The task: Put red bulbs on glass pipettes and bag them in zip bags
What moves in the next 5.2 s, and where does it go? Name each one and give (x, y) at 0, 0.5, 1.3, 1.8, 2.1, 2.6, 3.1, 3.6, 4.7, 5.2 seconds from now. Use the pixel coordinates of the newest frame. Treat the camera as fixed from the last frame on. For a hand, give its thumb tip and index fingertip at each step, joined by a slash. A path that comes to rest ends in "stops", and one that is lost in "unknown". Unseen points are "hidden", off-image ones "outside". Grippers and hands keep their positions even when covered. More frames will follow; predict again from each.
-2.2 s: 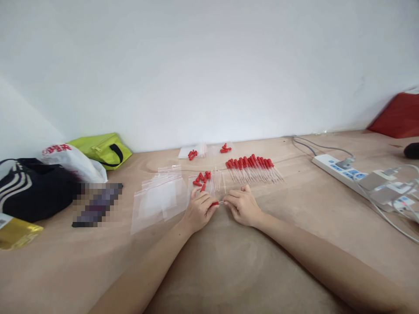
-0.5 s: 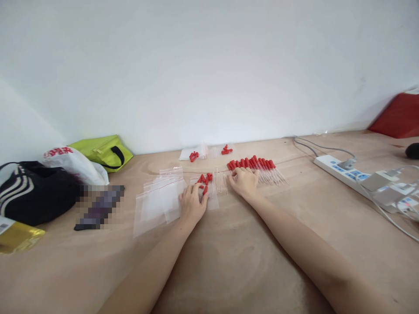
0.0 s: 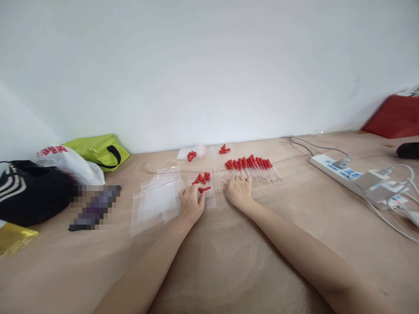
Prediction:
red rubber bulb: (204, 189) (211, 199) (216, 205) (215, 210) (216, 210) (223, 171) (236, 165) hidden hidden hidden
glass pipette: (225, 182) (227, 194) (224, 202) (225, 206) (225, 208) (232, 179) (240, 173) hidden hidden hidden
red rubber bulb: hidden hidden hidden hidden hidden hidden hidden (199, 177) (208, 198) (211, 199)
glass pipette: hidden hidden hidden hidden hidden hidden hidden (219, 181) (228, 191) (223, 198)
left hand: (204, 191)/(205, 188) (214, 199)/(214, 200) (218, 205)/(220, 207) (220, 209)/(219, 211) (220, 210)/(220, 210) (209, 195)/(206, 183) (208, 196)/(206, 190) (198, 179)/(202, 173) (211, 198)/(212, 199) (213, 200)/(215, 200)
right hand: (230, 184)/(231, 185) (233, 195)/(232, 197) (230, 200)/(226, 203) (228, 205)/(227, 209) (226, 206)/(226, 211) (237, 185)/(234, 184) (241, 170)/(243, 170) (219, 180)/(222, 182) (237, 193)/(236, 194) (232, 197)/(231, 200)

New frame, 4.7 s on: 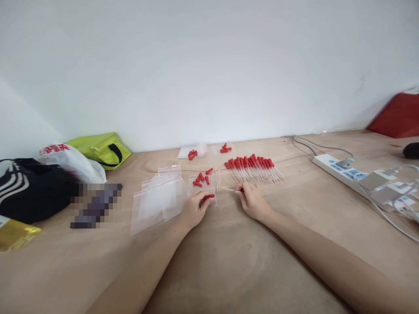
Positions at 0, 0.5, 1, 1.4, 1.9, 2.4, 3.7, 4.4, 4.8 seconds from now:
red rubber bulb: (209, 197) (211, 198) (214, 202) (214, 203) (214, 207) (213, 199) (224, 168) stops
glass pipette: (228, 190) (224, 198) (225, 200) (224, 202) (224, 206) (221, 200) hidden hidden hidden
red rubber bulb: (209, 172) (209, 172) (209, 172) (209, 172) (209, 172) (209, 172) (209, 172) (211, 181) (213, 200)
glass pipette: hidden hidden hidden hidden hidden hidden (217, 181) (230, 183) (225, 197)
left hand: (211, 198)/(213, 198) (213, 199)/(215, 200) (215, 204)/(217, 204) (215, 204)/(216, 206) (217, 208)/(218, 210) (213, 198)/(215, 197) (202, 178)/(202, 177) (211, 184)/(211, 182) (211, 201)/(215, 200)
right hand: (238, 192)/(237, 194) (233, 197)/(232, 200) (231, 199)/(232, 202) (231, 202)/(232, 207) (228, 205)/(231, 211) (225, 201)/(229, 205) (221, 178)/(224, 183) (236, 187)/(234, 188) (235, 199)/(229, 199)

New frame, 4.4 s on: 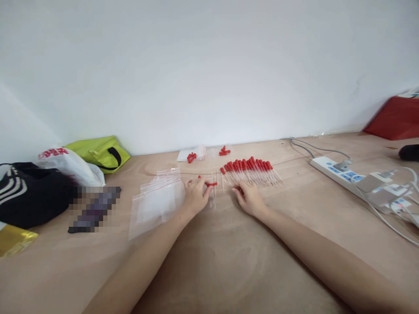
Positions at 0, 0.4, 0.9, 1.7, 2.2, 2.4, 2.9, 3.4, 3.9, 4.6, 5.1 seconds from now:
red rubber bulb: (211, 184) (212, 203) (212, 206) (214, 213) (213, 205) (217, 185) (227, 169) hidden hidden hidden hidden
glass pipette: (230, 186) (225, 200) (222, 205) (223, 211) (220, 206) (225, 193) (230, 176) hidden hidden hidden hidden
red rubber bulb: hidden (196, 186) (196, 186) (196, 186) (196, 186) (196, 186) (196, 186) (197, 186) (211, 193) (215, 203) (217, 207)
glass pipette: hidden hidden hidden hidden hidden hidden hidden (218, 183) (234, 191) (225, 202) (226, 205)
left hand: (210, 186)/(210, 185) (211, 204)/(214, 203) (214, 207)/(215, 208) (218, 214)/(217, 216) (213, 205)/(216, 205) (204, 199)/(203, 192) (204, 202)/(203, 205) (200, 197)/(202, 195) (210, 195)/(212, 195) (218, 204)/(219, 205) (220, 207)/(220, 210)
right hand: (235, 189)/(234, 190) (234, 202)/(228, 201) (231, 206)/(225, 205) (230, 210)/(229, 214) (225, 210)/(224, 210) (229, 195)/(229, 198) (227, 176)/(229, 176) (222, 181)/(223, 186) (240, 196)/(236, 196) (234, 204)/(226, 203) (235, 204)/(227, 205)

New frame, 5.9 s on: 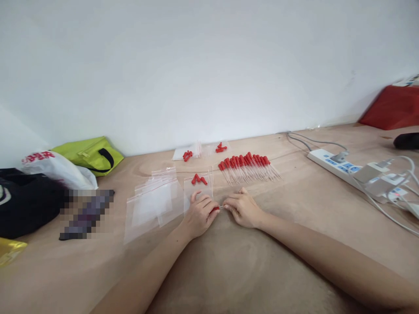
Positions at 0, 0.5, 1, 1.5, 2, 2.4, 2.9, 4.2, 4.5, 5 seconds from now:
red rubber bulb: (215, 208) (221, 174) (217, 167) stops
glass pipette: (223, 207) (227, 184) (219, 175) (219, 176) (220, 178) (220, 179) (220, 179) (220, 179) (220, 179) hidden
red rubber bulb: (194, 180) (194, 180) (194, 180) (194, 180) (191, 178) (208, 202) (211, 203) (214, 212) (215, 211) (220, 170)
glass pipette: hidden hidden hidden (213, 182) (223, 181) (230, 189) (223, 201) (224, 210) (223, 210) (227, 179)
left hand: (218, 208)/(219, 210) (203, 197)/(201, 196) (205, 199)/(203, 201) (199, 192)/(200, 192) (190, 181)/(190, 181) (211, 204)/(212, 198) (213, 205)/(214, 205) (218, 212)/(217, 215) (218, 212)/(217, 215) (203, 201)/(202, 196)
right hand: (227, 205)/(225, 210) (228, 185)/(226, 180) (218, 175)/(219, 175) (213, 186)/(217, 188) (225, 184)/(225, 185) (242, 194)/(236, 195) (233, 201)/(231, 204) (229, 208)/(231, 214) (228, 208)/(231, 213) (226, 180)/(226, 183)

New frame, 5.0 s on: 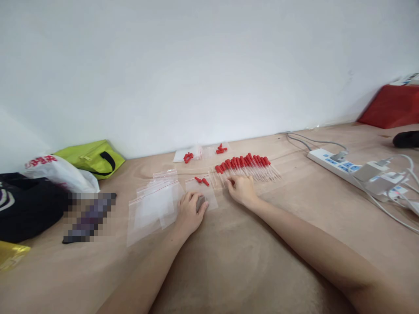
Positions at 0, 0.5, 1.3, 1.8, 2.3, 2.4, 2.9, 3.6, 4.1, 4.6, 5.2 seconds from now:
red rubber bulb: (198, 180) (198, 180) (198, 180) (196, 177) (213, 202) (211, 202) (214, 202) (211, 209) (214, 214) (209, 202) (228, 165)
glass pipette: hidden hidden (220, 179) (230, 189) (226, 199) (225, 199) (224, 201) (225, 205) (225, 210) (218, 206) (232, 173)
left hand: (205, 203)/(203, 198) (206, 203)/(205, 201) (198, 195)/(202, 191) (198, 179)/(199, 180) (217, 206)/(212, 203) (215, 205)/(211, 202) (214, 205)/(218, 203) (218, 209)/(219, 211) (221, 213)/(221, 215) (214, 204)/(213, 194) (207, 202)/(208, 197)
right hand: (227, 181)/(227, 184) (219, 175)/(221, 176) (224, 177)/(225, 177) (243, 194)/(232, 191) (236, 200)/(233, 202) (236, 200)/(233, 202) (235, 202)/(230, 204) (238, 204)/(231, 206) (231, 209)/(232, 214) (222, 210)/(225, 212) (228, 170)/(230, 171)

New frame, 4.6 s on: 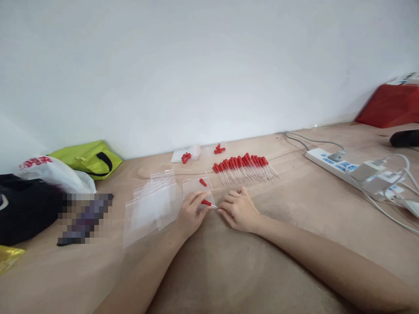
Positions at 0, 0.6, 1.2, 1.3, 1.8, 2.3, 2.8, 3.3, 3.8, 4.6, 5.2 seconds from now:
red rubber bulb: (206, 202) (226, 165) hidden hidden hidden hidden hidden hidden hidden hidden hidden
glass pipette: (215, 207) (229, 173) hidden hidden hidden hidden hidden hidden hidden hidden hidden
red rubber bulb: (203, 182) (203, 182) (203, 182) (203, 182) (198, 181) (209, 202) (211, 201) (212, 205) (213, 207) (211, 211) (224, 172)
glass pipette: hidden hidden (211, 182) (212, 184) (220, 189) (231, 193) (224, 199) (222, 203) (222, 205) (222, 209) (233, 181)
left hand: (211, 205)/(210, 194) (205, 202)/(206, 197) (204, 202)/(206, 198) (204, 203)/(206, 198) (202, 181)/(200, 182) (213, 204)/(210, 201) (213, 202)/(218, 201) (214, 206)/(217, 201) (216, 207)/(218, 211) (219, 211)/(219, 213) (206, 201)/(201, 192)
right hand: (219, 210)/(222, 212) (226, 170)/(228, 171) (211, 181)/(215, 184) (214, 184)/(217, 187) (221, 192)/(227, 193) (237, 193)/(237, 196) (232, 198)/(232, 201) (230, 200)/(228, 204) (229, 203)/(227, 206) (225, 208)/(226, 214) (236, 185)/(234, 185)

